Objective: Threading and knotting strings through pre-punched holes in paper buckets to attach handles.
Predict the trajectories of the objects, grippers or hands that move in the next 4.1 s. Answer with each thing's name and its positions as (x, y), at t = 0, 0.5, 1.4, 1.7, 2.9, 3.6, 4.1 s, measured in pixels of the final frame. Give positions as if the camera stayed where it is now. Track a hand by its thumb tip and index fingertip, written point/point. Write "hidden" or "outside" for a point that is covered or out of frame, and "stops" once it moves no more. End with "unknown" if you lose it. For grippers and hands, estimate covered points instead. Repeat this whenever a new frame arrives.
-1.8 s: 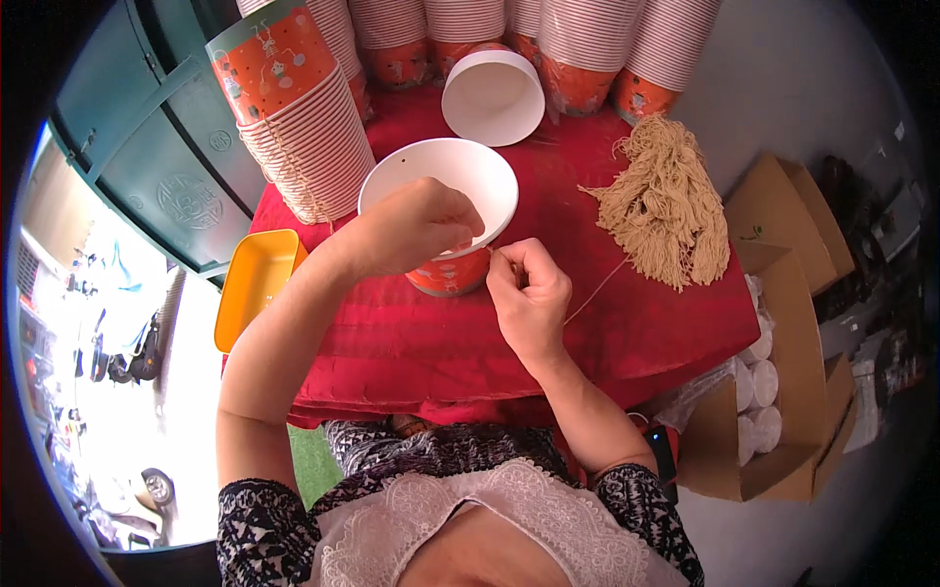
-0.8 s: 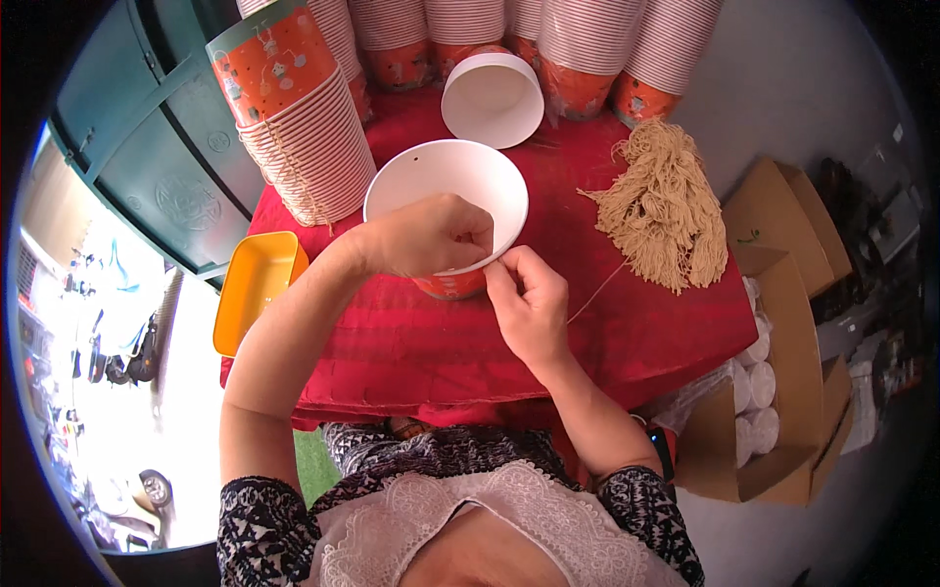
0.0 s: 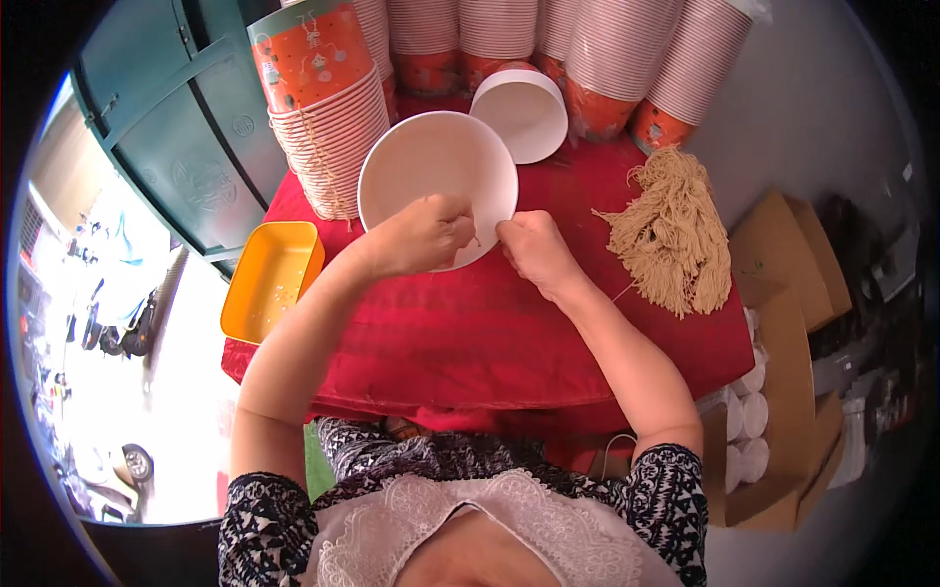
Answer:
orange Halloween paper bucket: (438, 191) (428, 219) (434, 222) stops
piece of tan string: (566, 301) (556, 298) (499, 358) stops
left hand: (460, 231)/(460, 237) (471, 254)/(472, 268) (480, 277)/(477, 271) (482, 279)/(478, 274) (473, 279)/(470, 273) (470, 274)/(478, 262) (475, 269)/(468, 261)
right hand: (498, 227)/(505, 255) (486, 255)/(483, 271) (499, 255)/(502, 252) (495, 269)/(487, 254) (495, 270)/(494, 267) (491, 252)/(482, 245) (489, 253)/(476, 242)

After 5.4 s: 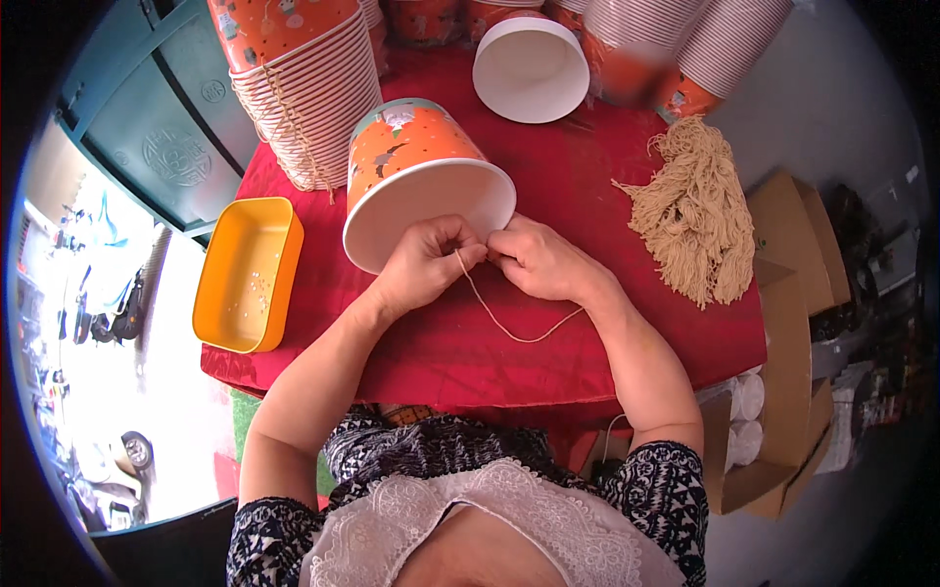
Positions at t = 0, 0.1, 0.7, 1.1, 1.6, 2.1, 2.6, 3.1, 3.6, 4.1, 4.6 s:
left hand: (480, 251)/(470, 259) (482, 248)/(471, 251) (483, 252)/(481, 243) (481, 250)/(479, 247) (473, 235)/(469, 238) (470, 230)/(470, 236) (465, 225)/(470, 226) (462, 245)/(459, 235) (459, 243)/(457, 240) (459, 241)/(459, 239) (464, 252)/(464, 244)
right hand: (503, 261)/(499, 256) (500, 258)/(492, 251) (504, 249)/(503, 248) (486, 238)/(501, 236) (513, 229)/(518, 219) (481, 241)/(483, 223) (476, 232)/(481, 231) (477, 231)/(483, 234) (478, 234)/(482, 228) (480, 240)/(478, 238) (483, 236)/(478, 239)

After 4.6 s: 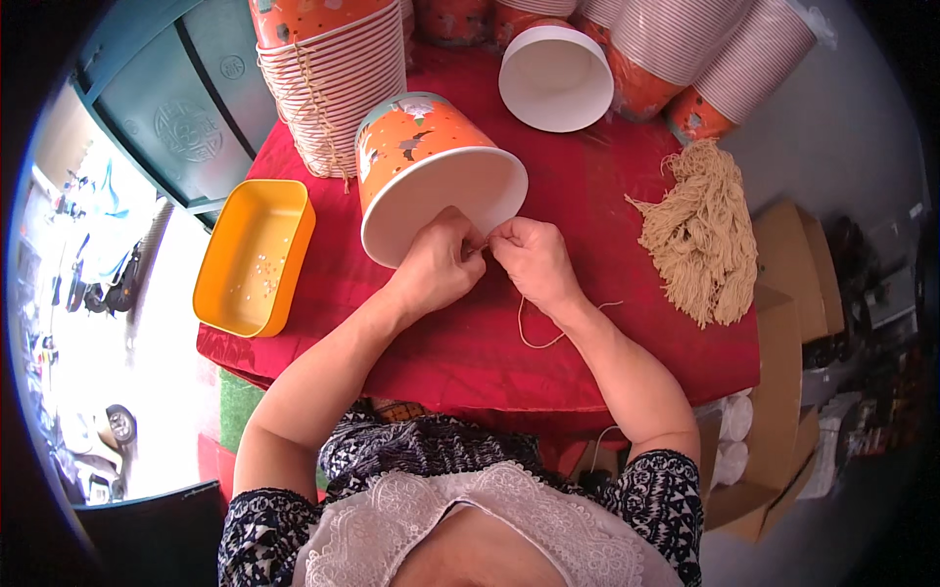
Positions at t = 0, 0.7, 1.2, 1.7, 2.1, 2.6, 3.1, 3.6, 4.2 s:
orange Halloween paper bucket: (436, 178) (431, 178) (432, 173) (453, 203) (450, 222) (449, 207) (439, 223) (435, 231) (435, 231)
piece of tan string: (526, 340) (524, 342) (523, 337) (545, 316) (546, 313) (552, 227) (553, 275) (533, 259) (495, 269)
left hand: (474, 253)/(474, 245) (467, 242)/(462, 239) (464, 235)/(457, 236) (476, 328)/(495, 307) (397, 313)/(404, 281) (391, 261)/(387, 245) (394, 282)/(383, 247) (503, 387)/(486, 363) (456, 371)/(445, 366)
right hand: (494, 239)/(489, 242) (508, 252)/(502, 249) (504, 242)/(502, 245) (548, 188)/(546, 183) (538, 194)/(536, 184) (587, 289)/(580, 301) (628, 325)/(601, 353) (588, 306)/(559, 332) (465, 374)/(470, 362)

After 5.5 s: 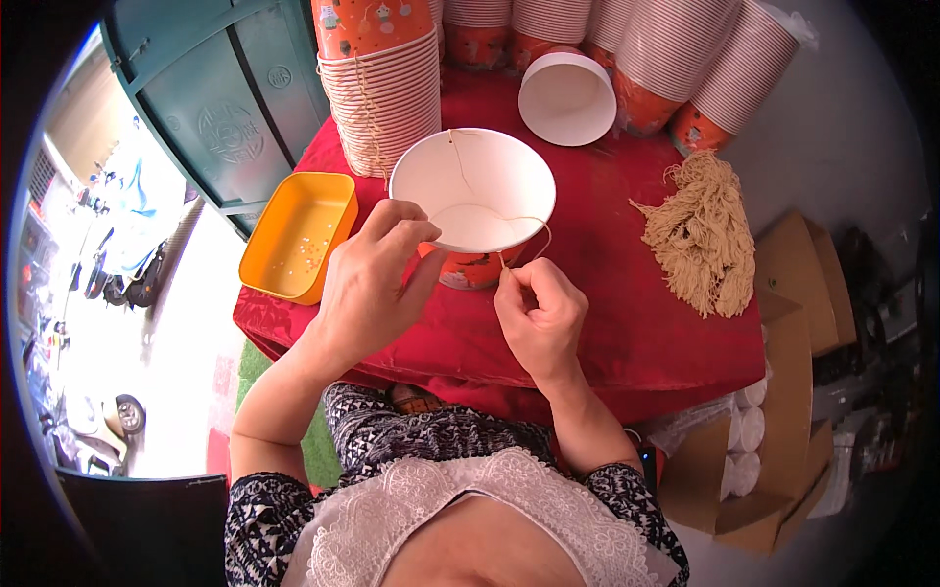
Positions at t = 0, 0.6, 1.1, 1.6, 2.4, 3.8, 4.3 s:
orange Halloween paper bucket: (472, 205) (471, 202) (471, 201) (472, 206) (480, 206) (499, 207) (495, 203)
piece of tan string: (521, 219) (522, 219) (528, 223) (524, 217) (535, 225) (553, 195) (552, 202)
left hand: (430, 255)/(432, 235) (469, 225)/(482, 213) (493, 244)/(480, 249) (485, 223)/(477, 229) (512, 243)/(508, 249) (536, 231)/(532, 234) (534, 231)/(531, 234)
right hand: (508, 270)/(518, 286) (503, 258)/(513, 265) (502, 259)/(512, 263) (529, 266)/(539, 266) (548, 254)/(551, 247) (555, 231)/(550, 218) (555, 228)/(558, 226)

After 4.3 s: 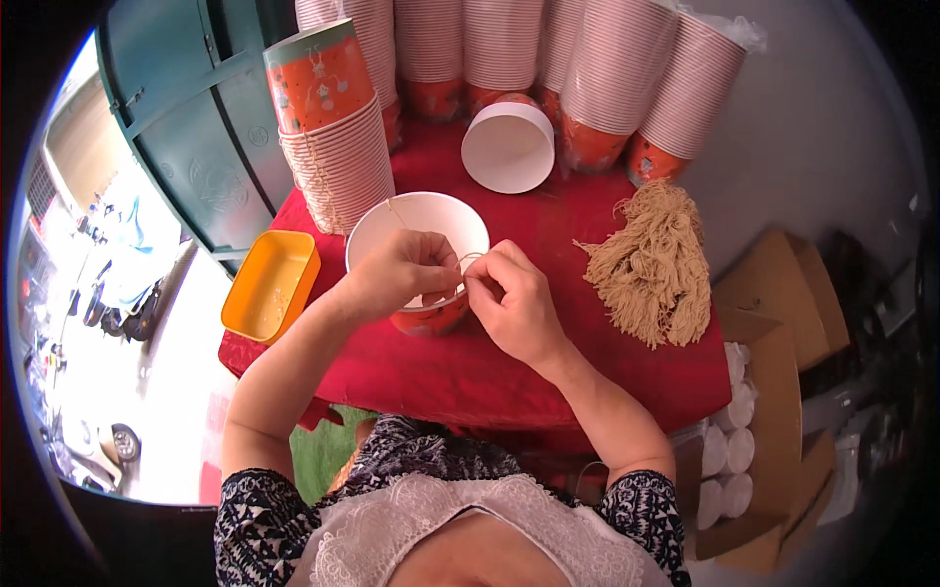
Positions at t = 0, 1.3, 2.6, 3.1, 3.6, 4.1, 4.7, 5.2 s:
piece of tan string: (470, 255) (418, 238) (441, 241) (434, 241) (433, 246) (434, 241) (433, 245) (470, 233)
left hand: (455, 282)/(453, 285) (447, 287)/(441, 275) (435, 271)/(433, 267) (439, 301)/(435, 290) (441, 288)/(438, 280) (437, 284)/(434, 276) (435, 295)/(432, 289) (413, 292)/(415, 291)
right hand: (473, 278)/(474, 277) (472, 284)/(468, 270) (469, 309)/(469, 302) (461, 284)/(466, 284) (459, 295)/(460, 287) (457, 292)/(454, 297) (462, 288)/(462, 292) (485, 280)/(492, 288)

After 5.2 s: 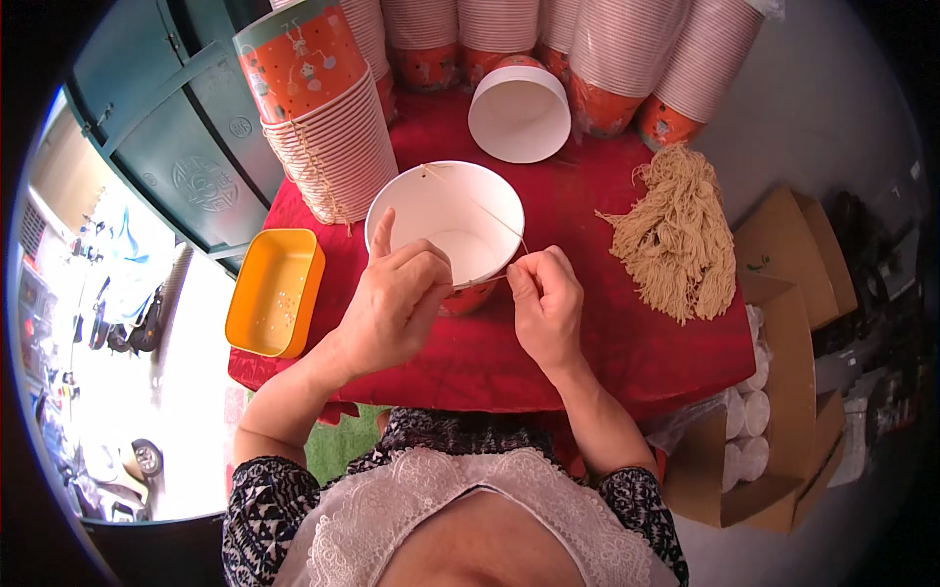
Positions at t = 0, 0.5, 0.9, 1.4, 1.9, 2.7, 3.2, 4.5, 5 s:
orange Halloween paper bucket: (445, 235) (436, 217) (405, 209) (364, 207) (412, 268) (378, 263) (171, 97) (301, 53) (301, 58)
piece of tan string: (495, 217) (486, 202) (472, 206) (431, 205) (510, 312) (479, 347) (217, 140) (314, 102) hidden
left hand: (437, 289)/(441, 289) (361, 281)/(331, 255) (329, 266)/(334, 236) (280, 270)/(290, 262) (309, 299)/(318, 290) (271, 284)/(281, 282) (109, 126)/(113, 127) (289, 2)/(269, 7) (291, 17)/(273, 20)
right hand: (513, 266)/(522, 275) (479, 290)/(487, 272) (453, 294)/(464, 281) (463, 322)/(455, 292) (467, 179)/(499, 155) (483, 220)/(473, 222) (526, 215)/(511, 226) (503, 247)/(505, 253) (503, 247)/(506, 254)

